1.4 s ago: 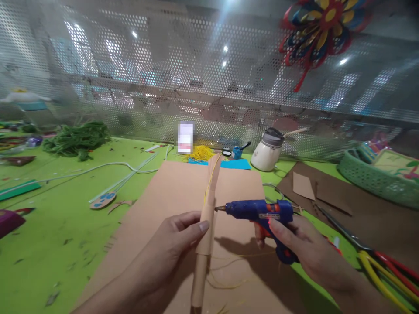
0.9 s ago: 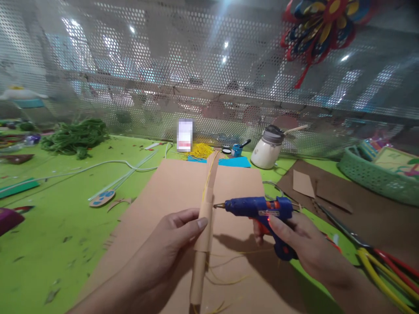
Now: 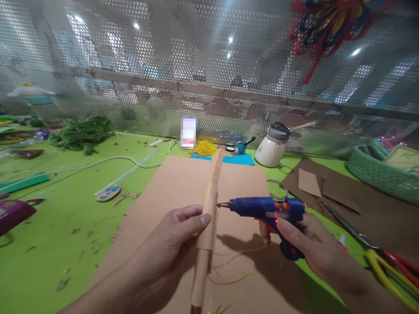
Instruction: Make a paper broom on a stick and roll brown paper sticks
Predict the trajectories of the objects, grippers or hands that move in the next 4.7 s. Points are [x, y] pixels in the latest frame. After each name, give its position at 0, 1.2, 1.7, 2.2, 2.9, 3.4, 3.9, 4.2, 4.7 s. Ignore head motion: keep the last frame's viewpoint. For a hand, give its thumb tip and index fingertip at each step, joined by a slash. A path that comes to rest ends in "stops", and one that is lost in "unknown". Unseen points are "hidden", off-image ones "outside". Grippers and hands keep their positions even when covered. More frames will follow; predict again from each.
blue hot glue gun: [270, 208] [270, 236] [270, 230] [275, 233] [274, 237] [272, 220] [273, 222] stops
left hand: [219, 218]/[223, 212] [217, 216]/[219, 211] [215, 216]/[218, 213] [213, 212]/[218, 210] [214, 213]/[217, 213] [217, 215]/[221, 210] stops
right hand: [275, 219]/[268, 240] [274, 248]/[263, 242] [273, 243]/[260, 236] [279, 247]/[262, 233] [275, 253]/[260, 233] [269, 233]/[257, 229] [269, 237]/[262, 224] [267, 234]/[262, 237] [268, 236]/[260, 234]

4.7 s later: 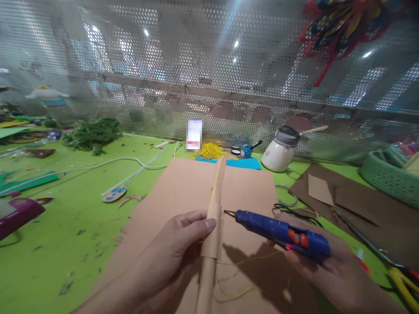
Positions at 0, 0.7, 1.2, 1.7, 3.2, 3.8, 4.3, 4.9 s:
blue hot glue gun: [285, 234] [286, 235] [288, 234] [285, 240] [282, 236] [281, 247] [282, 256] [276, 210]
brown paper broom with yellow string: [212, 234] [214, 233] [213, 232] [213, 233] [213, 228] [209, 229] [209, 226] [206, 220]
left hand: [226, 225]/[230, 220] [228, 227]/[232, 216] [226, 226]/[232, 212] [225, 226]/[232, 212] [226, 223]/[229, 207] [222, 220]/[226, 207] [221, 219]/[223, 212] [217, 216]/[219, 205]
right hand: [280, 247]/[271, 244] [281, 247]/[274, 247] [280, 246]/[273, 240] [280, 249]/[283, 256] [282, 248]/[285, 261] [279, 266]/[276, 265] [277, 277]/[270, 274] [270, 222]/[269, 215]

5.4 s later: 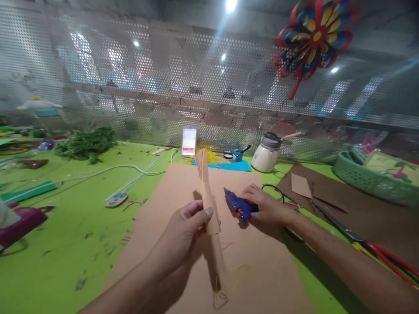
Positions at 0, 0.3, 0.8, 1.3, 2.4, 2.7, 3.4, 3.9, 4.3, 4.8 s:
brown paper broom with yellow string: [210, 216] [217, 221] [214, 212] [207, 270] [204, 236] [197, 237] [201, 240] stops
left hand: [220, 210]/[223, 204] [225, 215]/[231, 207] [224, 219]/[222, 211] [225, 272]/[215, 270] [202, 231]/[208, 235] [185, 246]/[185, 258] [204, 241]/[204, 246] [201, 238]/[203, 242] stops
right hand: [245, 215]/[241, 208] [253, 211]/[247, 209] [234, 247]/[226, 246] [234, 309]/[231, 306] [214, 236]/[216, 242] [212, 244]/[214, 250] [211, 242]/[215, 251] [220, 243]/[218, 254] [222, 244]/[219, 256] [220, 243]/[215, 250]

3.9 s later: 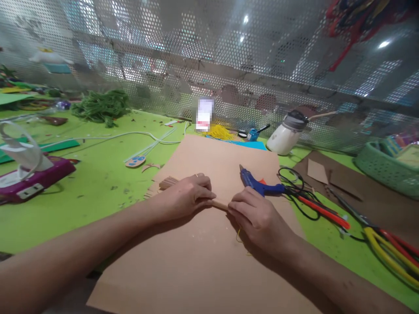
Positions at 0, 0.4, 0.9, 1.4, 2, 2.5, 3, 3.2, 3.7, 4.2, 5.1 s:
brown paper broom with yellow string: [214, 203] [215, 202] [214, 202] [213, 202] [214, 202] [213, 202] [216, 204] [217, 205] [220, 206] [220, 206] [225, 212]
left hand: [215, 201]/[215, 205] [215, 201]/[215, 203] [215, 200]/[213, 203] [215, 201]/[213, 204] [213, 202]/[212, 207] [212, 201]/[207, 209] [215, 204]/[211, 207] [215, 205]/[211, 207] [217, 206]/[212, 207] [216, 206]/[212, 209] [215, 209]/[219, 215]

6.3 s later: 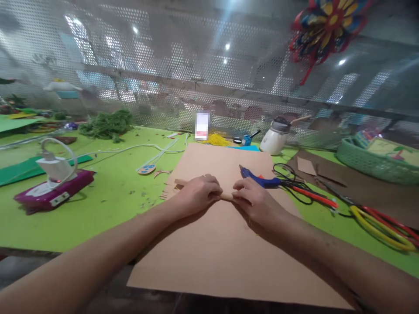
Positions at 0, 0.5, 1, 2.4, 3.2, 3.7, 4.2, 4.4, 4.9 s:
brown paper broom with yellow string: [222, 196] [222, 195] [222, 194] [244, 159] [239, 163] [244, 171] [248, 177] [248, 177] [248, 185]
left hand: [220, 195]/[222, 197] [219, 194]/[222, 196] [220, 193]/[222, 196] [253, 159]/[253, 159] [250, 164]/[248, 166] [256, 175]/[252, 181] [258, 182]/[254, 191] [257, 183]/[254, 190] [250, 180]/[253, 190]
right hand: [234, 197]/[232, 204] [234, 197]/[234, 205] [232, 200]/[234, 204] [255, 169]/[247, 173] [245, 178]/[235, 173] [252, 168]/[250, 177] stops

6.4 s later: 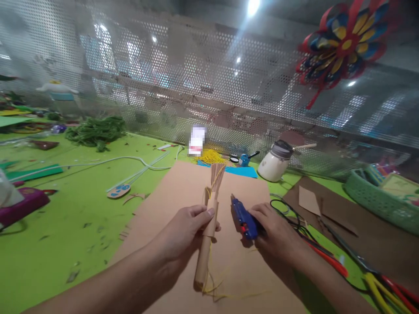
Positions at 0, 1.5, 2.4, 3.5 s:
blue hot glue gun: [245, 220] [259, 232] [261, 231] [263, 251]
left hand: [218, 211]/[215, 221] [225, 216]/[220, 224] [222, 214]/[217, 226] [221, 212]/[215, 219]
right hand: [259, 230]/[246, 220] [266, 254]/[255, 253] [266, 251]/[266, 261] [271, 273]/[265, 280]

